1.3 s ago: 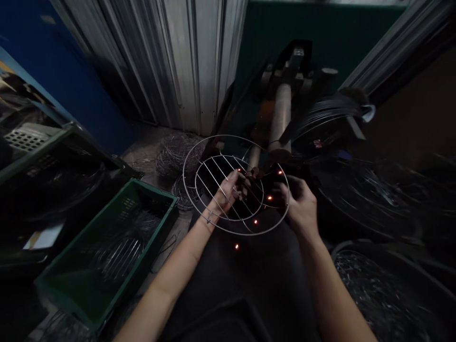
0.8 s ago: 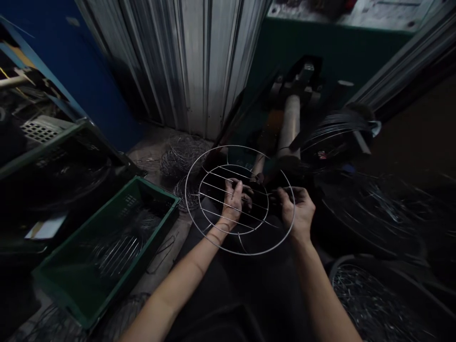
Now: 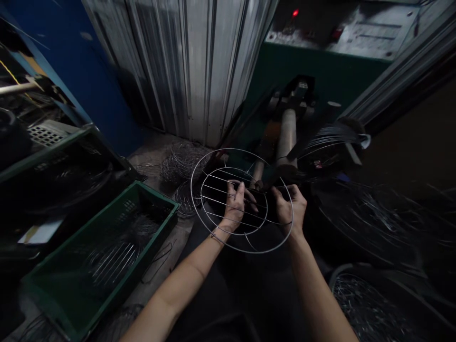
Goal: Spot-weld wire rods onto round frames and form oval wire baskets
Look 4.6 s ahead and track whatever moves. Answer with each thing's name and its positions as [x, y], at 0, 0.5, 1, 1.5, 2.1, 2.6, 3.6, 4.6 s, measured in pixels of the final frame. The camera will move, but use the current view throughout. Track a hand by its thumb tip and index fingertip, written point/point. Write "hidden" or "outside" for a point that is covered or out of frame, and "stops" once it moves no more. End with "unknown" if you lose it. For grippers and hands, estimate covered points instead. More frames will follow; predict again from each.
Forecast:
round wire basket frame: [242, 200] [243, 197] [236, 193] [240, 193] [238, 188] [239, 185] [249, 248] [255, 257]
left hand: [244, 183]/[240, 186] [245, 181]/[241, 185] [245, 182]/[242, 184] [239, 177]/[239, 181] [238, 172]/[236, 175] [241, 174]/[236, 176] [251, 237]/[243, 242] [275, 281]/[278, 282]
right hand: [273, 187]/[277, 193] [273, 185]/[277, 191] [279, 191]/[279, 191] [280, 196]/[279, 197] [277, 185]/[279, 189] [292, 214]/[292, 210] [316, 314]/[308, 284] [349, 152]/[348, 144]

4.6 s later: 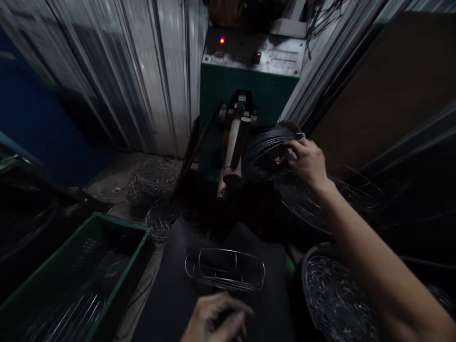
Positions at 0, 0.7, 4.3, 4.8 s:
left hand: [237, 298]/[243, 296] [247, 240]/[254, 236] unknown
right hand: [285, 154]/[284, 147] [296, 147]/[289, 144] unknown

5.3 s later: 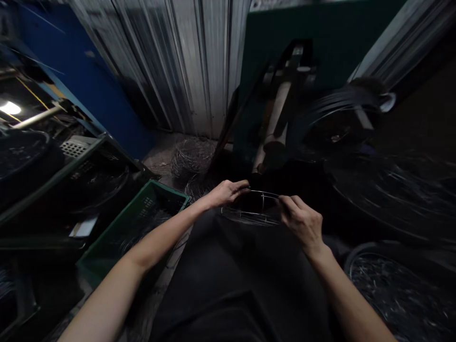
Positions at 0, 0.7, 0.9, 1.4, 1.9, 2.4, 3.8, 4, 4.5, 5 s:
round wire basket frame: [253, 208] [250, 189] [251, 186] [253, 183] [251, 183] [259, 184] [253, 192] [254, 188] stops
left hand: [248, 191]/[247, 193] [247, 176]/[245, 179] [247, 175]/[245, 177] [248, 172]/[248, 173] [250, 169]/[249, 171] [247, 174]/[245, 176] [253, 188]/[253, 182] [253, 183]/[254, 176] [254, 179]/[252, 172] [247, 179]/[246, 174]
right hand: [278, 200]/[279, 199] [273, 183]/[275, 182] [272, 181]/[274, 180] [274, 178]/[274, 177] [274, 176]/[274, 176] [299, 187]/[300, 183] [269, 185]/[269, 182] [268, 179]/[268, 176] [267, 174]/[266, 172] [289, 184]/[289, 188]

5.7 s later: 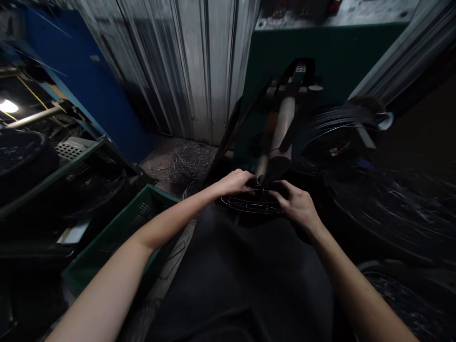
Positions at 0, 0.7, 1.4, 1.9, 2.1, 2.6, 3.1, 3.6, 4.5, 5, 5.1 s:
right hand: [269, 190]/[269, 186] [289, 188]/[292, 182] [272, 191]/[272, 190] [270, 187]/[272, 183] [269, 186]/[270, 182] [296, 196]/[297, 196] [269, 193]/[269, 194] [266, 195]/[270, 194] [270, 185]/[272, 186] [303, 200]/[302, 197] [296, 203]/[296, 200]

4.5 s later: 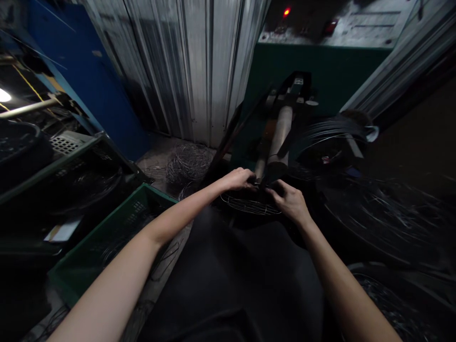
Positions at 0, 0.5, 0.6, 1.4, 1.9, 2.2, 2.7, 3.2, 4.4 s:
round wire basket frame: [252, 200] [256, 200] [255, 201] [259, 233] [260, 231] [248, 206] [252, 200] stops
left hand: [256, 191]/[253, 185] [255, 192]/[252, 187] [252, 194]/[248, 190] [251, 218]/[249, 213] [254, 217]/[253, 212] [250, 202]/[249, 196] [255, 195]/[253, 189] [257, 191]/[253, 185] [252, 191]/[253, 185]
right hand: [267, 189]/[269, 189] [297, 205]/[297, 202] [291, 207]/[291, 204] [271, 227]/[272, 229] [274, 225]/[272, 226] [267, 204]/[267, 205] [270, 196]/[271, 197] [271, 191]/[270, 190] [269, 197]/[266, 197]

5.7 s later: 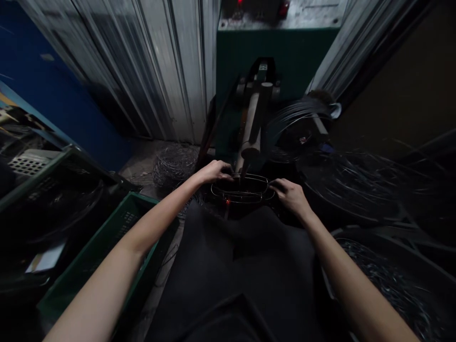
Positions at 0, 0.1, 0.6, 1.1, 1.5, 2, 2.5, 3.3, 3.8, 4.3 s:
round wire basket frame: [241, 189] [241, 192] [234, 194] [235, 189] [238, 188] [240, 193] [250, 214] [253, 225] stops
left hand: [231, 181]/[231, 176] [229, 180]/[229, 172] [235, 188]/[234, 179] [237, 181]/[235, 176] [239, 181]/[236, 175] [229, 187]/[227, 183] [244, 207]/[244, 201] [238, 214]/[242, 213] [242, 235]/[240, 216] [243, 233]/[238, 213]
right hand: [270, 187]/[268, 187] [266, 185]/[264, 186] [249, 185]/[248, 187] [250, 177]/[251, 179] [255, 177]/[254, 174] [270, 190]/[270, 189] [263, 200]/[262, 196] [264, 220]/[261, 224] [264, 223]/[257, 225] [265, 222]/[257, 223]

